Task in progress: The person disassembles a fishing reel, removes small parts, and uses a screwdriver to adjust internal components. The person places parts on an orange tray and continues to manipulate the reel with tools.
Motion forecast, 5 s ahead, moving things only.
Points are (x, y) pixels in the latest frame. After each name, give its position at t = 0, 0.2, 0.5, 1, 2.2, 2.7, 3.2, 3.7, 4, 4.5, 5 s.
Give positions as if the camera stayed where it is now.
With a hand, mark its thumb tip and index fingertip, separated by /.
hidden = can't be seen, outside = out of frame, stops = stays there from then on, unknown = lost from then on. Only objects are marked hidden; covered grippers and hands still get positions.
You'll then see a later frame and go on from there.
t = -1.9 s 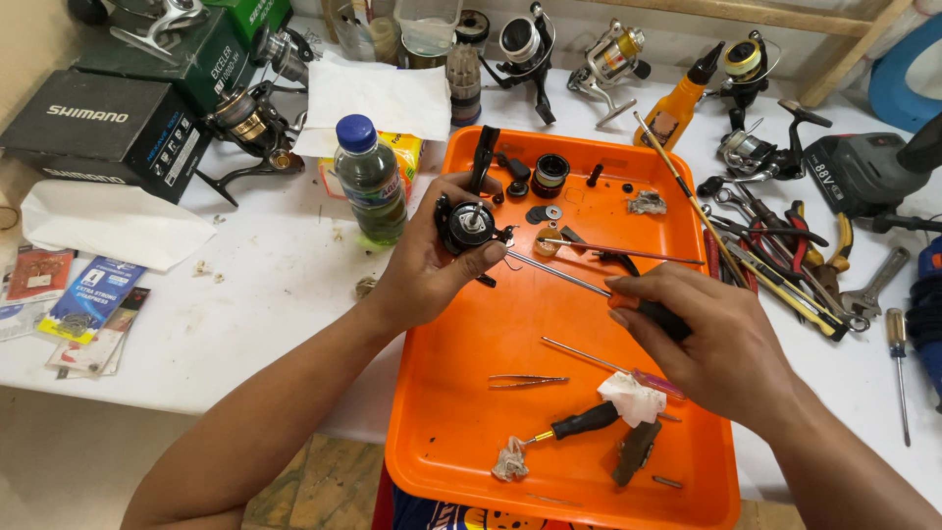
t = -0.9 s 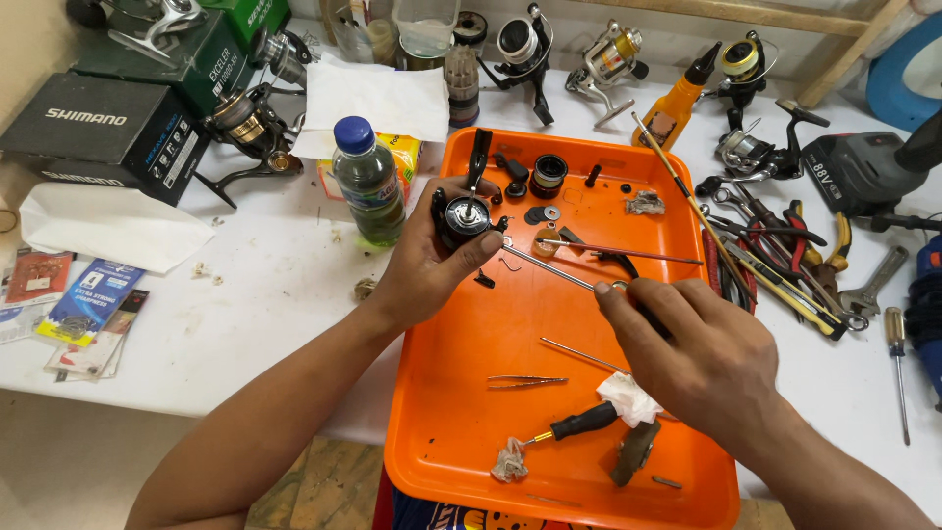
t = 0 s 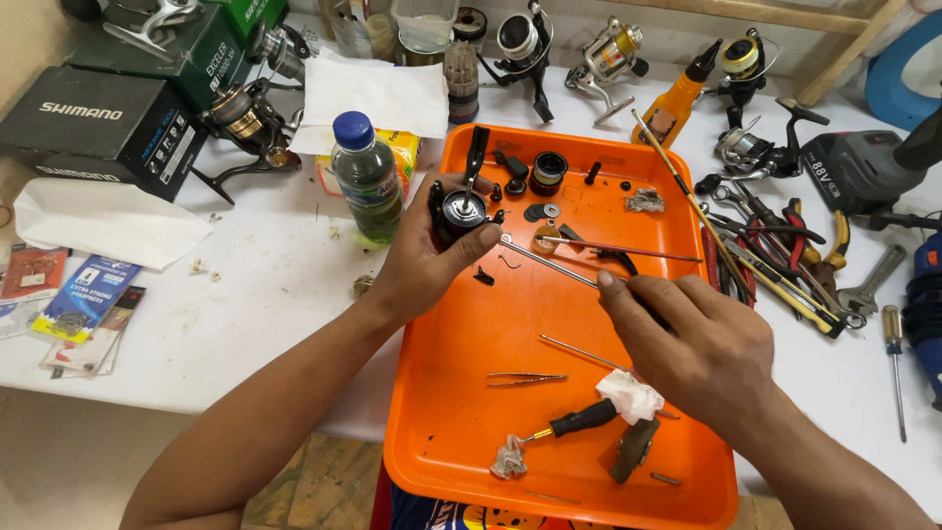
left hand: (494, 229)/(480, 194) (506, 244)/(480, 195) (509, 245)/(487, 197) (506, 241)/(481, 195) (509, 247)/(482, 202) (509, 241)/(481, 196) (508, 251)/(477, 209) (502, 241)/(471, 196) (502, 246)/(474, 202) (503, 242)/(474, 204) (507, 249)/(476, 205)
right hand: (610, 280)/(611, 293) (614, 303)/(606, 279) (617, 328)/(609, 288) (615, 304)/(607, 294) (612, 312)/(601, 297) (615, 317)/(606, 282) (613, 308)/(592, 299) (607, 314)/(594, 265) (609, 319)/(586, 287) (600, 298)/(600, 258) (599, 316)/(603, 297)

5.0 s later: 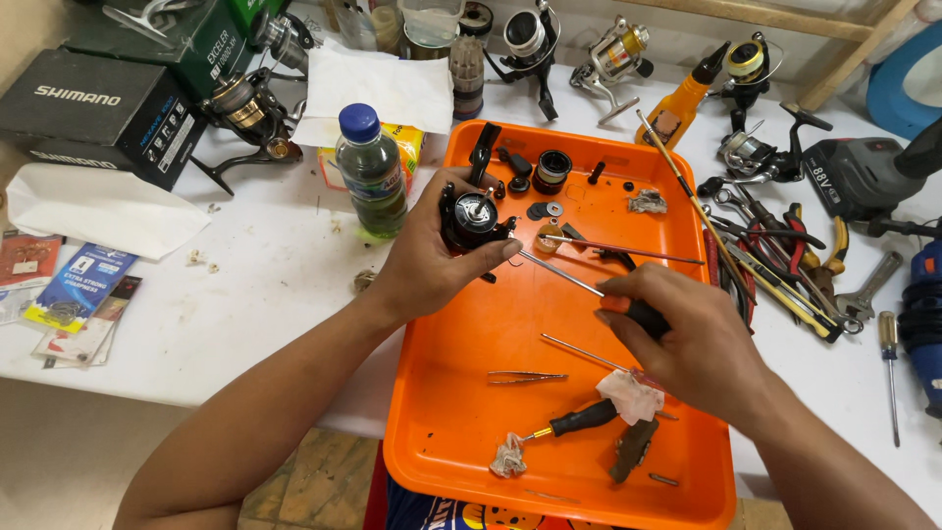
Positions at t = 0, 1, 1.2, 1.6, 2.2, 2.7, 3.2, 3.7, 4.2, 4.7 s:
black fishing reel body: (471, 216) (460, 210) (463, 213) (472, 216) (478, 222) (480, 224) (486, 230) (492, 237) (487, 231) (477, 218)
screwdriver with black and orange handle: (611, 300) (582, 282) (596, 294) (607, 300) (614, 299) (615, 300) (617, 302) (612, 306) (621, 295) (611, 306)
left hand: (515, 247)/(484, 202) (504, 235)/(478, 191) (508, 239)/(478, 196) (514, 244)/(484, 197) (528, 255)/(491, 208) (530, 257)/(494, 211) (528, 257)/(496, 214) (532, 264)/(502, 221) (527, 261)/(508, 223) (501, 235)/(501, 214)
right hand: (604, 317)/(608, 297) (608, 287)/(589, 274) (615, 310)/(597, 268) (602, 319)/(599, 272) (601, 304)/(600, 276) (598, 308)/(598, 277) (600, 303)/(595, 285) (600, 293)/(605, 300) (618, 285)/(625, 297) (603, 300)/(616, 306)

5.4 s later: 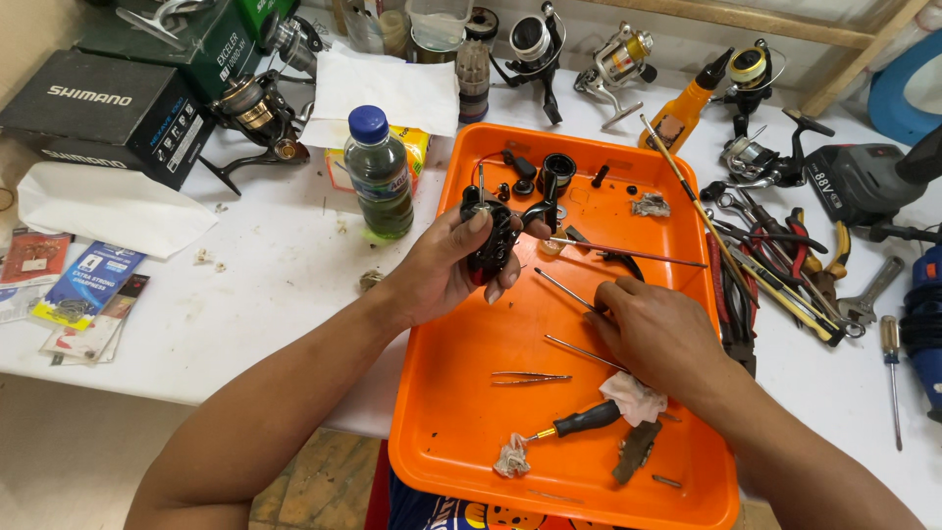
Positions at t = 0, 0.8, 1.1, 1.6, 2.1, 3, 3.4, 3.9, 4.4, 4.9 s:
black fishing reel body: (490, 236) (452, 210) (453, 210) (451, 206) (495, 232) (520, 243) (520, 242) (492, 230) (457, 206) (459, 206)
small black reel part: (490, 278) (490, 278) (490, 278) hidden hidden hidden hidden (545, 272) (485, 276) hidden
left hand: (486, 208)/(520, 219) (442, 191)/(478, 180) (443, 197)/(478, 182) (438, 195)/(475, 181) (497, 218)/(513, 224) (560, 251)/(546, 235) (552, 243)/(542, 237) (505, 206)/(512, 213) (454, 173)/(467, 167) (454, 171)/(470, 166)
right hand: (593, 316)/(602, 313) (518, 309)/(512, 297) (510, 302)/(513, 294) (470, 261)/(477, 252) (552, 268)/(552, 240) (552, 267)/(560, 253) (545, 269)/(562, 258) (550, 277)/(550, 279) (510, 263)/(508, 264) (470, 276)/(486, 269)

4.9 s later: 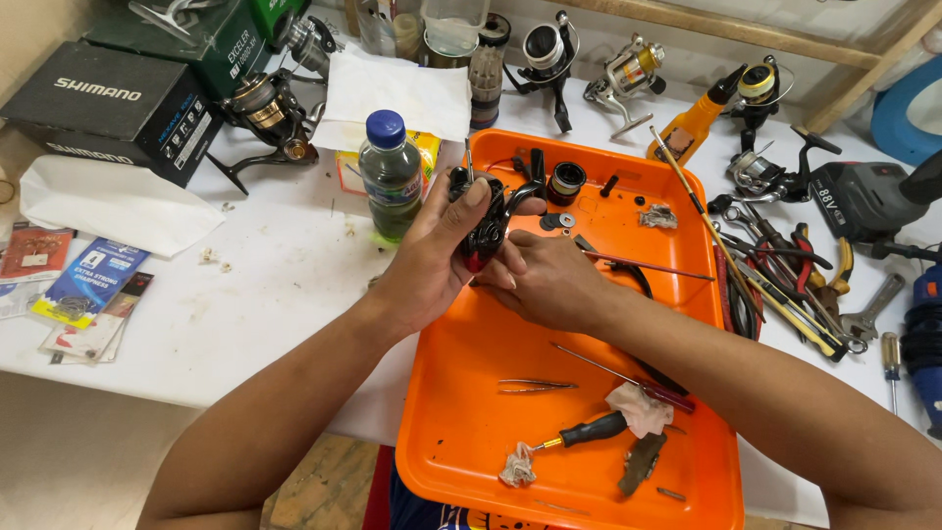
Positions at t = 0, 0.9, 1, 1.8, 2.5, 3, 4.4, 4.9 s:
black fishing reel body: (483, 216) (522, 240) (527, 248) (530, 250) (530, 252) (522, 245) (479, 219) (452, 216)
left hand: (481, 181)/(493, 176) (553, 266)/(546, 219) (562, 282)/(553, 230) (565, 284)/(549, 235) (567, 284)/(546, 234) (553, 280)/(550, 223) (510, 258)/(513, 174) (488, 260)/(490, 166)
right hand: (484, 284)/(500, 278) (583, 258)/(581, 236) (582, 256)/(574, 240) (578, 261)/(577, 258) (580, 272)/(575, 263) (633, 256)/(630, 242) (592, 247)/(590, 235) (494, 265)/(504, 250)

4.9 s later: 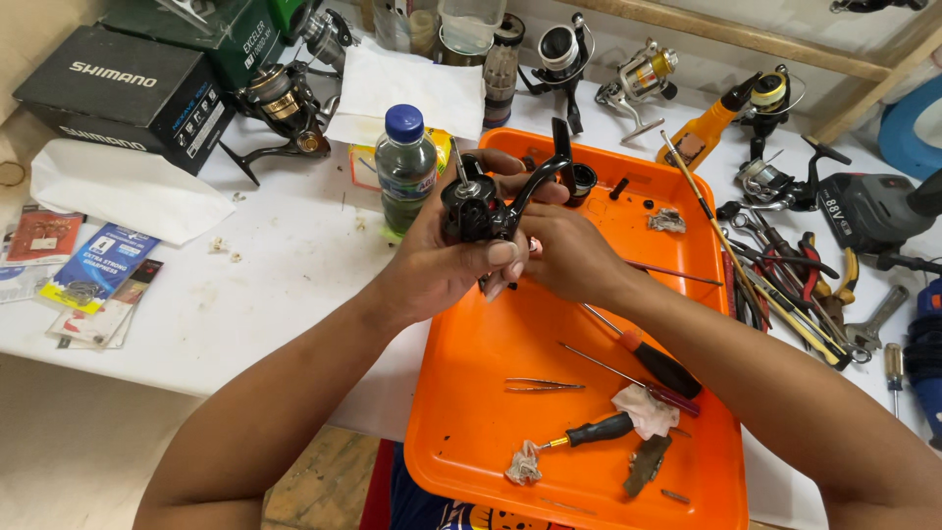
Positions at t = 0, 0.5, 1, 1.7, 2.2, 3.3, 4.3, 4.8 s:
black fishing reel body: (477, 212) (485, 212) (515, 231) (570, 281) (571, 280) (592, 280) (591, 307) (580, 334)
left hand: (512, 256)/(516, 164) (519, 254)/(523, 169) (546, 270)/(549, 195) (601, 326)/(608, 266) (601, 326)/(605, 258) (588, 325)/(601, 251) (591, 337)/(640, 276) (599, 375)/(648, 268)
right hand: (508, 264)/(519, 250) (501, 284)/(506, 273) (607, 225)/(609, 250) (632, 276)/(619, 263) (650, 271)/(636, 282) (680, 269)/(669, 266) (664, 273)/(656, 255) (638, 279)/(641, 249)

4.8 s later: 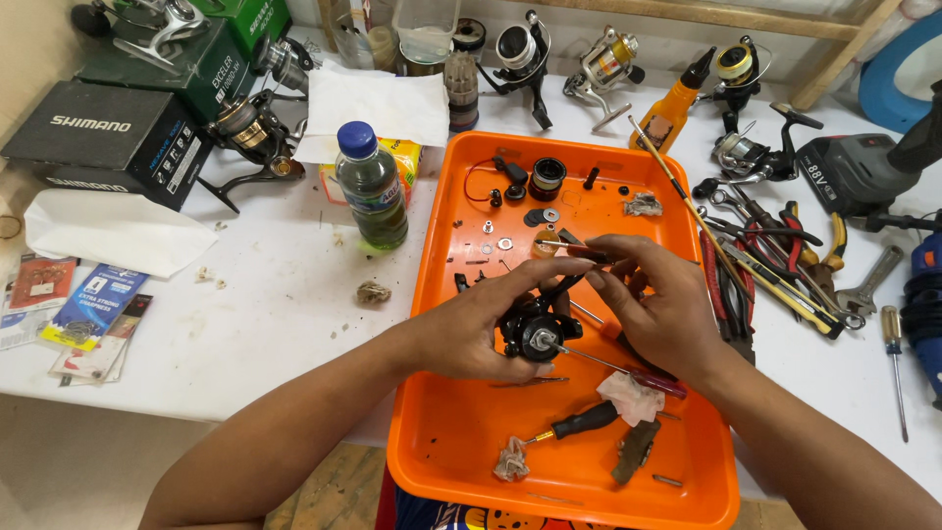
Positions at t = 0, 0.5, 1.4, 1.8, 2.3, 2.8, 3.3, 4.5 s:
black fishing reel body: (534, 328) (507, 290) (485, 274) (475, 263) (481, 263) stops
screwdriver with black and orange handle: (609, 330) (613, 332) (704, 221) (692, 270) (643, 290) (641, 288) (636, 287) (621, 291)
left hand: (551, 367)/(588, 257) (535, 320)/(552, 265) (505, 291)/(520, 237) (504, 266)/(503, 222) (487, 256)/(503, 220) (489, 250)/(504, 219) (481, 246)/(502, 219) (478, 243)/(497, 222)
right hand: (590, 268)/(591, 238) (608, 337)/(646, 330) (723, 238)/(719, 227) (707, 299)/(708, 260) (672, 313)/(663, 284) (669, 313)/(662, 280) (661, 314)/(654, 284) (641, 313)/(627, 288)

